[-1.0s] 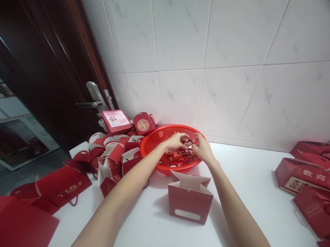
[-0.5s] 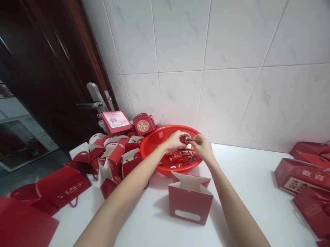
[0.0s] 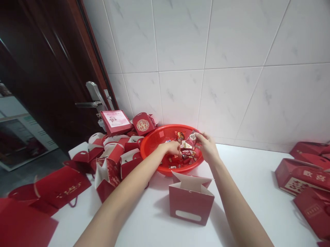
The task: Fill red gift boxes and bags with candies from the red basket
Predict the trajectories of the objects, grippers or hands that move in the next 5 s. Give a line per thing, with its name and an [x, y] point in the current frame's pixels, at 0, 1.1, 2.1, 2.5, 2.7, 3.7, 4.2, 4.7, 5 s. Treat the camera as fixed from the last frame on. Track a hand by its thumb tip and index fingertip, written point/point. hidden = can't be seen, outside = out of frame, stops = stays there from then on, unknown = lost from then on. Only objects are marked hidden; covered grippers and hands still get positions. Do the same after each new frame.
handful of wrapped candies: [191, 142] [197, 146] [196, 144] [196, 144] [195, 144] [197, 143] [200, 142] stops
right hand: [193, 133]/[196, 135] [196, 141]/[196, 143] [193, 145]/[192, 142] [194, 143]/[193, 142] [193, 143]/[192, 141] [193, 141]/[195, 137] [197, 139]/[200, 135] stops

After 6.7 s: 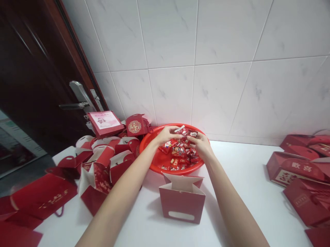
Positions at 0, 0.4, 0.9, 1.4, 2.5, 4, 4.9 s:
red gift bag with window: [182, 199] [182, 199] [182, 199] [182, 199] [182, 199] [186, 199] [189, 201]
handful of wrapped candies: [187, 135] [189, 134] [188, 134] [189, 136] [195, 133] [189, 163] [185, 179]
left hand: [184, 138]/[184, 133] [181, 133]/[183, 129] [184, 135]/[183, 125] [184, 130]/[185, 128] [178, 156]/[179, 153] [185, 193]/[188, 171] [186, 208]/[189, 172]
right hand: [186, 136]/[187, 133] [188, 133]/[191, 131] [188, 132]/[190, 131] [187, 132]/[190, 131] [192, 129]/[194, 130] [187, 172]/[185, 155] [185, 193]/[189, 178]

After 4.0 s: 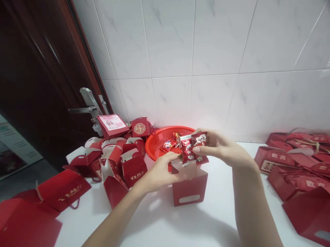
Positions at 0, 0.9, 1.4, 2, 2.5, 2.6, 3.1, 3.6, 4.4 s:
red gift bag with window: [189, 184] [191, 186] [192, 187] [192, 187] [192, 187] [192, 188] [192, 189] [192, 190] [207, 194]
handful of wrapped candies: [193, 147] [189, 163] [189, 166] [191, 162] [192, 162] [193, 159] [190, 166] [194, 171] hidden
left hand: [189, 174]/[191, 159] [190, 184]/[191, 161] [190, 184]/[191, 168] [191, 183]/[189, 173] [191, 181]/[191, 170] [191, 180]/[191, 167] [191, 179]/[194, 163] [191, 180]/[196, 163] [194, 209]/[214, 188]
right hand: [192, 151]/[189, 143] [189, 173]/[192, 162] [186, 179]/[194, 162] [183, 176]/[194, 164] [186, 165]/[191, 162] [188, 163]/[190, 160] [188, 160]/[195, 165] [186, 160]/[190, 168] [217, 179]/[207, 166]

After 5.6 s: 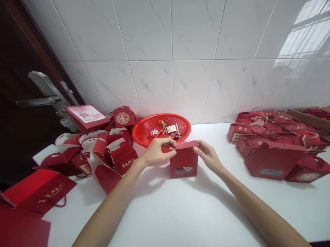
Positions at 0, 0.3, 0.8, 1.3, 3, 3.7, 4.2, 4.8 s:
red gift bag with window: [184, 160] [184, 160] [185, 160] [185, 161] [262, 188] stops
red gift bag with window: [22, 230] [22, 230] [22, 230] [22, 230] [22, 230] [22, 230] [29, 233] [127, 233]
left hand: [176, 151]/[175, 150] [178, 148]/[177, 149] [177, 146]/[176, 141] [176, 149]/[177, 148] [265, 172]/[262, 160] unknown
right hand: [194, 146]/[189, 145] [196, 143]/[188, 146] [194, 146]/[190, 150] [196, 145]/[192, 149] [175, 200]/[174, 205] [168, 201]/[169, 210] [168, 201]/[168, 211] [165, 216]/[158, 203]

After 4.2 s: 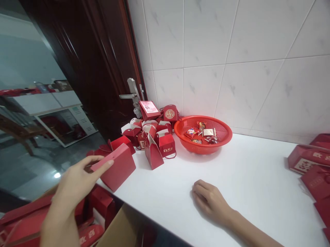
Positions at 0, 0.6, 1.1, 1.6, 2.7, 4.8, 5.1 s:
red gift bag with window: [117, 167] [163, 199] [195, 171] [193, 169] [193, 169] [194, 173] [194, 173]
left hand: [109, 161]/[106, 162] [152, 173]/[148, 187] [211, 158]/[204, 167] [188, 147]/[190, 150] [189, 153]/[191, 149] [206, 138]/[207, 139] [197, 139]/[202, 134]
right hand: [196, 192]/[194, 200] [195, 198]/[192, 184] [201, 173]/[200, 161] [210, 165]/[206, 151] [205, 157]/[202, 153] [206, 162]/[203, 163] [206, 162]/[204, 163]

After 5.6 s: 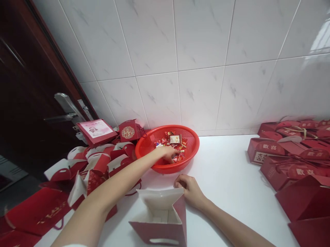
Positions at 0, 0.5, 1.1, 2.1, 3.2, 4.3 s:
right hand: [179, 187]/[176, 190] [179, 187]/[175, 189] [178, 186]/[176, 190] [178, 186]/[175, 189] [178, 185]/[174, 188] [178, 144]/[177, 141]

